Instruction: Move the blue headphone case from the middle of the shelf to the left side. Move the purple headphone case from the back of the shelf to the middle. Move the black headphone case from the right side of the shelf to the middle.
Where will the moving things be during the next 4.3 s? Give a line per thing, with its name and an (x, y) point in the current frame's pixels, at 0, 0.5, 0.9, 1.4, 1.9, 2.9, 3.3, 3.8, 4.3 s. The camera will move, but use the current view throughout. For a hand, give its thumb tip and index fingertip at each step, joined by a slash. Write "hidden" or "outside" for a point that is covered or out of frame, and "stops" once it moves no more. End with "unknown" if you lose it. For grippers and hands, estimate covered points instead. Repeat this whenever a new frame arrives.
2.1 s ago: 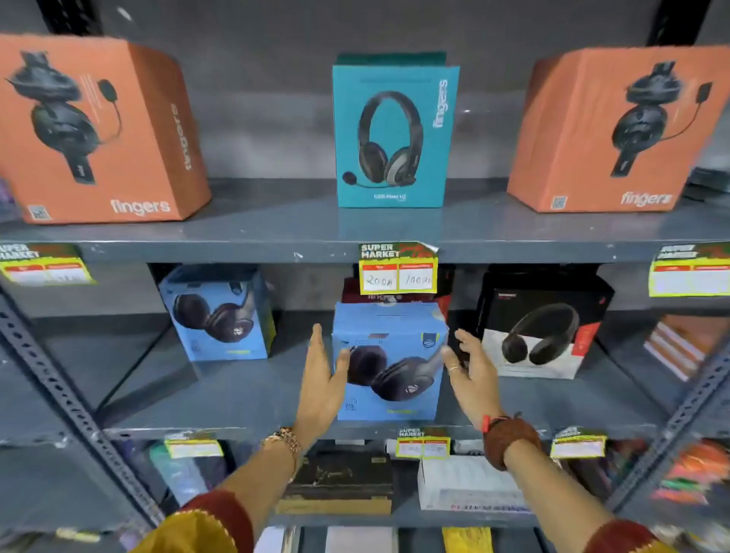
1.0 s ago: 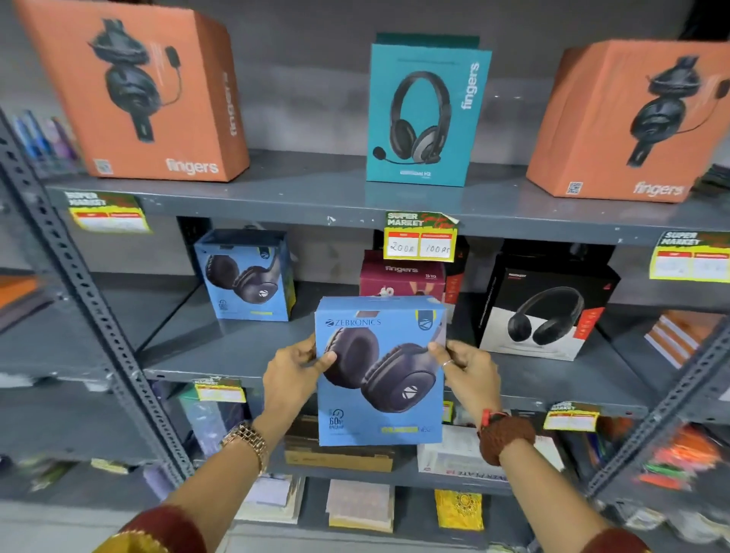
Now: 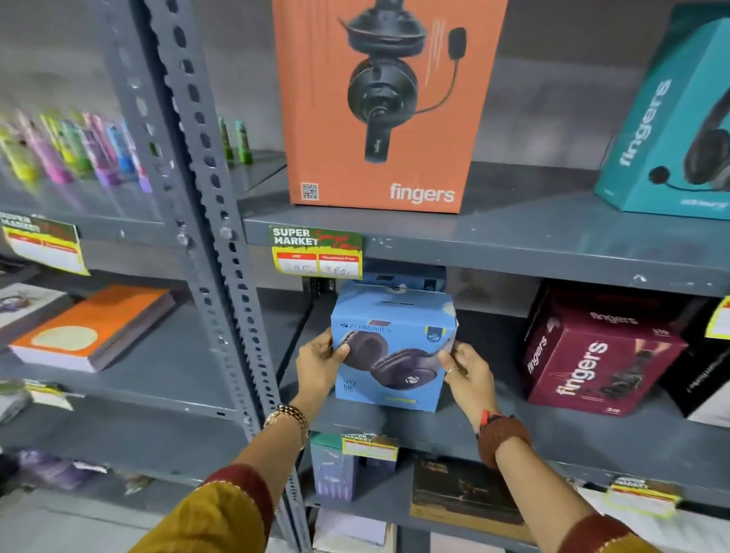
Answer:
purple Fingers headphone box: (602, 353) (602, 353) (602, 353) (615, 363) (624, 441) (504, 374) stops
black and white headphone box: (705, 382) (705, 382) (705, 382) (705, 382) (705, 382) (705, 382) (705, 382) (728, 369) outside
left hand: (347, 350)/(345, 330) (395, 412)/(390, 403) (525, 396)/(520, 374) (569, 379)/(557, 346) (544, 400)/(551, 379) (482, 429)/(469, 398) (621, 449)/(634, 432) outside outside
right hand: (442, 351)/(438, 349) (518, 417)/(518, 402) (646, 411)/(653, 403) (662, 371)/(657, 357) (706, 442)/(694, 407) (598, 433)/(599, 387) outside outside outside

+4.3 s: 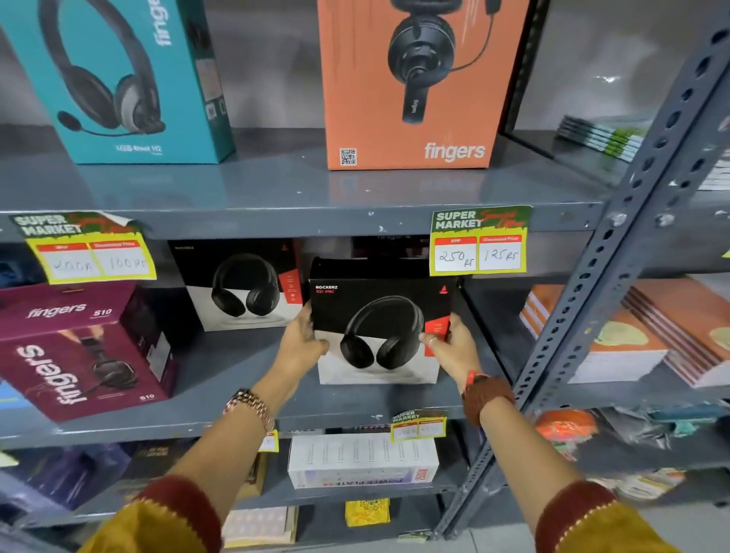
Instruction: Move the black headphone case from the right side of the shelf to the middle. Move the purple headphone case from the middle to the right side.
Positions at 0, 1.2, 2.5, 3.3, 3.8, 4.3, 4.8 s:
purple Fingers headphone box: (82, 351) (82, 351) (71, 388) (389, 334) (404, 328) (403, 328) (416, 327)
black and white headphone box: (380, 324) (239, 323) (230, 324) stops
left hand: (325, 350)/(324, 301) (170, 352)/(154, 308) outside (336, 340)/(333, 325) (368, 336)/(355, 318) (372, 331)/(357, 313) (193, 347)/(173, 336)
right hand: (421, 336)/(432, 328) (276, 351)/(292, 316) (76, 398)/(113, 355) (440, 340)/(444, 323) (460, 335)/(469, 316) (500, 427)/(496, 406) (381, 314)/(376, 291)

